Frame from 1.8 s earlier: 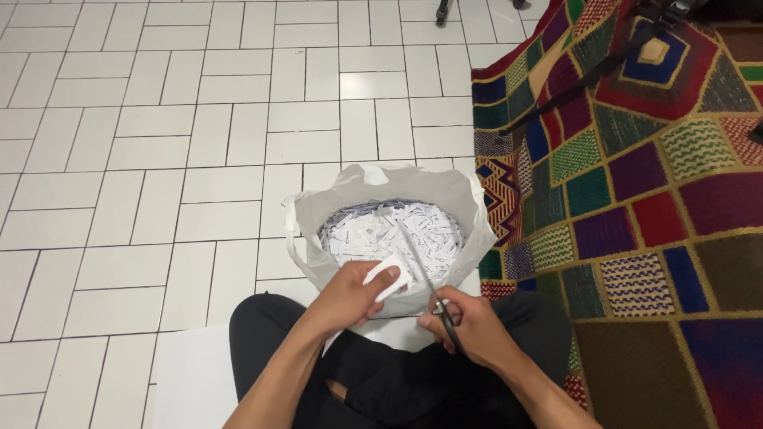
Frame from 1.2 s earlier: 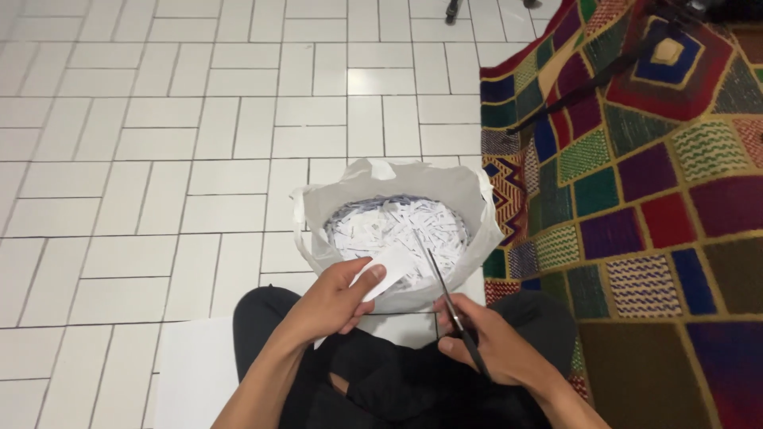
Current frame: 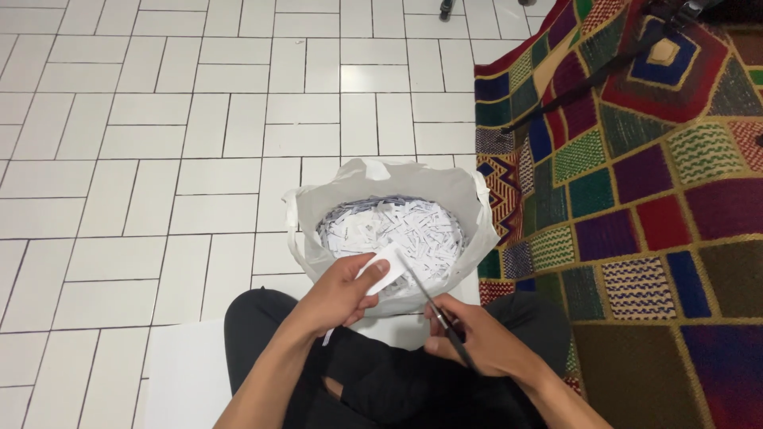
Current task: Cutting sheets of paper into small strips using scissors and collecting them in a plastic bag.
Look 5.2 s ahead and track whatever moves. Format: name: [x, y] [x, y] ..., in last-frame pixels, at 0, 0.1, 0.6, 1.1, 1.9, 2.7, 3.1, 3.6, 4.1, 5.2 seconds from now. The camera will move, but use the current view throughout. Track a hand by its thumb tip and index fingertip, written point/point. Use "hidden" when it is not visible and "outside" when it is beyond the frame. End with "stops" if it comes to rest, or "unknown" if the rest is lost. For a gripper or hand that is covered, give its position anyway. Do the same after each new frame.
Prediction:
black-handled scissors: [436, 310] [431, 305] [434, 302] [431, 307] [448, 272] [432, 306] [433, 303] [429, 309] [426, 313] [440, 307]
white paper strip: [380, 272] [383, 277] [384, 274] [384, 280] [390, 296] [385, 285] [379, 273] [381, 276] [382, 279] [375, 263]
left hand: [387, 262]/[399, 273] [393, 265]/[404, 274] [395, 264]/[403, 275] [400, 268]/[407, 280] [393, 299]/[390, 313] [396, 281]/[402, 288] [389, 270]/[392, 282] [394, 273]/[395, 275] [396, 272]/[400, 282] [374, 270]/[383, 275]
right hand: [426, 340]/[427, 319] [420, 343]/[423, 318] [420, 324]/[428, 317] [419, 342]/[420, 321] [428, 292]/[435, 272] [421, 346]/[421, 321] [421, 328]/[426, 324] [414, 334]/[420, 327] [414, 342]/[415, 325] [425, 332]/[426, 305]

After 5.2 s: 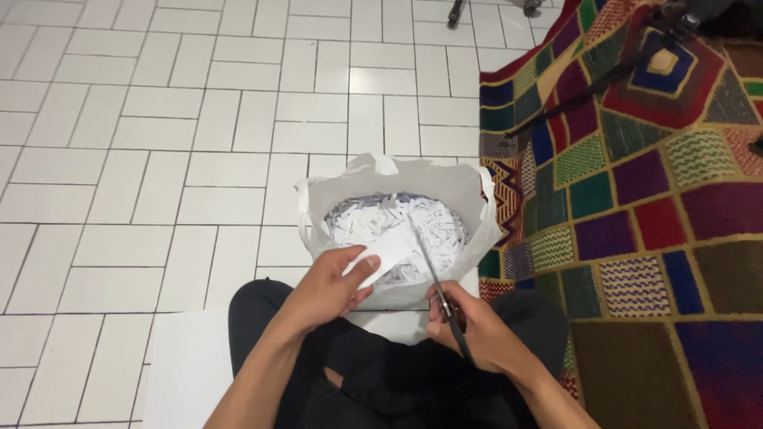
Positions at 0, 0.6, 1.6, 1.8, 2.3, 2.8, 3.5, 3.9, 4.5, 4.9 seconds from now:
black-handled scissors: [444, 300] [439, 303] [431, 300] [437, 302] [465, 255] [432, 301] [425, 301] [424, 308] [420, 311] [425, 306]
white paper strip: [381, 255] [383, 267] [383, 272] [383, 275] [399, 283] [388, 271] [380, 265] [377, 260] [377, 263] [379, 271]
left hand: [381, 261]/[389, 268] [386, 267]/[390, 274] [393, 267]/[396, 275] [394, 269]/[396, 276] [392, 286]/[396, 290] [384, 271]/[390, 273] [380, 264]/[387, 267] [377, 259]/[384, 264] [383, 259]/[389, 266] [385, 266]/[392, 270]
right hand: [428, 324]/[429, 299] [425, 325]/[427, 317] [418, 329]/[419, 308] [421, 323]/[426, 315] [434, 280]/[444, 265] [418, 332]/[414, 306] [408, 327]/[412, 311] [410, 332]/[409, 317] [404, 338]/[404, 319] [406, 325]/[416, 327]

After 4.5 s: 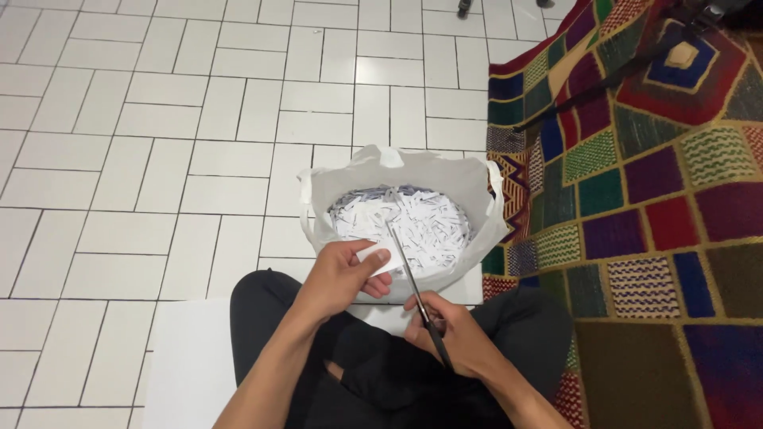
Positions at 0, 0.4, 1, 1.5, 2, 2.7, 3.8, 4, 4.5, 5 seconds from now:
black-handled scissors: [422, 305] [428, 300] [441, 261] [419, 293] [417, 302] [452, 256] [419, 292] [420, 303] [420, 303] [413, 303]
white paper strip: [380, 256] [382, 264] [398, 263] [387, 257] [383, 254] [407, 271] [396, 258] [395, 259] [395, 260] [387, 254]
left hand: [386, 252]/[392, 259] [388, 259]/[395, 263] [387, 260]/[394, 272] [381, 247]/[386, 265] [381, 244]/[389, 260] [406, 266]/[397, 272] [389, 253]/[394, 254] [387, 254]/[393, 255] [390, 253]/[395, 256] [383, 247]/[384, 247]
right hand: [406, 331]/[406, 313] [408, 319]/[418, 321] [417, 287]/[427, 270] [400, 323]/[405, 294] [400, 330]/[401, 306] [422, 278]/[435, 260] [400, 318]/[410, 305] [404, 330]/[407, 317] [401, 318]/[408, 317] [395, 327]/[395, 307]

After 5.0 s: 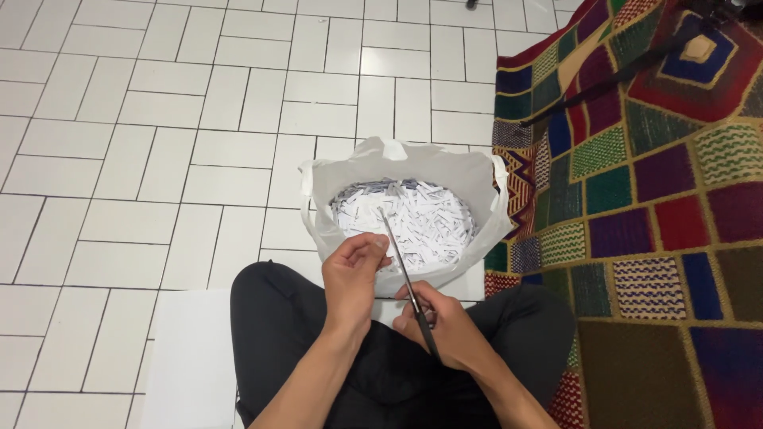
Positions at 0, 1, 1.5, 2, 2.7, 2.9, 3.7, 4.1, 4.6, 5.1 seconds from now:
black-handled scissors: [414, 298] [419, 292] [418, 311] [347, 363] [361, 350] [357, 355] [352, 359] [312, 425] [304, 403] [301, 398]
white paper sheet: [191, 359] [191, 359] [191, 359] [191, 359] [191, 359] [194, 356] [201, 353] [135, 311] [243, 320] [262, 323]
left hand: [385, 241]/[386, 240] [392, 238]/[393, 236] [192, 354]/[169, 350] [209, 389]/[159, 392] [214, 386]/[166, 388] [214, 383]/[168, 386] [181, 380]/[174, 382] [157, 358]/[148, 356] [242, 349]/[249, 347] [251, 350]/[259, 357]
right hand: [396, 322]/[396, 301] [400, 307]/[409, 308] [395, 330]/[403, 310] [340, 392]/[343, 366] [348, 376]/[352, 359] [348, 379]/[351, 362] [342, 386]/[348, 371] outside [293, 428]/outside [287, 420]/outside

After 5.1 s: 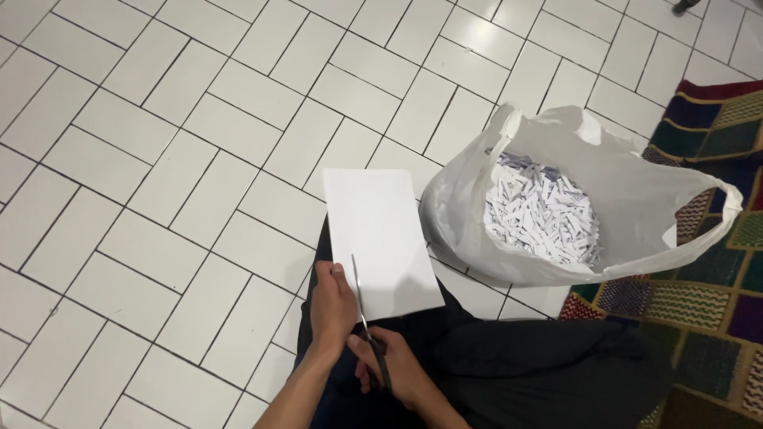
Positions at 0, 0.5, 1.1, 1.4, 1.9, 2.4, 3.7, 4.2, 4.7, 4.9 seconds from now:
black-handled scissors: [366, 328] [357, 317] [350, 308] [351, 316] [352, 314] [349, 305] [358, 269] [471, 252] [625, 229] [690, 306]
white paper sheet: [380, 244] [381, 245] [381, 253] [378, 262] [388, 278] [388, 285] [434, 276] stops
white paper strip: hidden hidden hidden hidden hidden [338, 345] hidden hidden hidden [468, 243]
left hand: [335, 264]/[337, 272] [332, 270]/[332, 279] [328, 280]/[331, 296] [323, 249]/[331, 264] [324, 245]/[329, 262] [322, 258]/[330, 280] [299, 263]/[303, 267] unknown
right hand: [351, 341]/[355, 356] [344, 323]/[346, 344] [332, 309]/[332, 332] [335, 321]/[338, 339] [332, 320]/[337, 340] [327, 304]/[333, 326] [349, 305]/[357, 286] [686, 289]/[702, 264] [617, 241]/[635, 209] [646, 308]/[641, 272]

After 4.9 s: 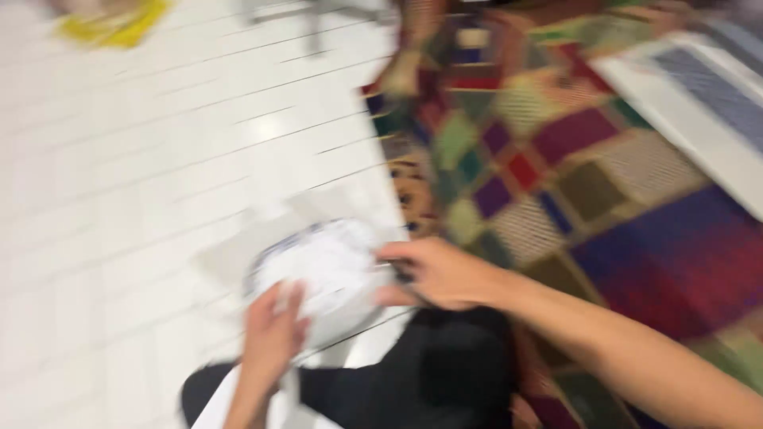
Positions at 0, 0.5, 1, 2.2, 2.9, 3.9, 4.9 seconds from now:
black-handled scissors: [403, 272] [365, 293] [374, 303] [378, 319] [383, 308] [378, 271] [390, 314]
white paper strip: [290, 346] [312, 313] [312, 311] [310, 326] [305, 324] [325, 342] [307, 320]
left hand: [297, 292]/[295, 293] [322, 287]/[339, 290] [320, 289]/[336, 299] [316, 306]/[330, 319] [313, 304]/[329, 311] [333, 320]/[342, 338] [308, 305]/[324, 318]
right hand: [374, 306]/[370, 274] [370, 334]/[362, 301] [374, 336]/[373, 318] [377, 356]/[369, 325] [376, 335]/[377, 325] [364, 303]/[365, 285] [383, 338]/[382, 326]

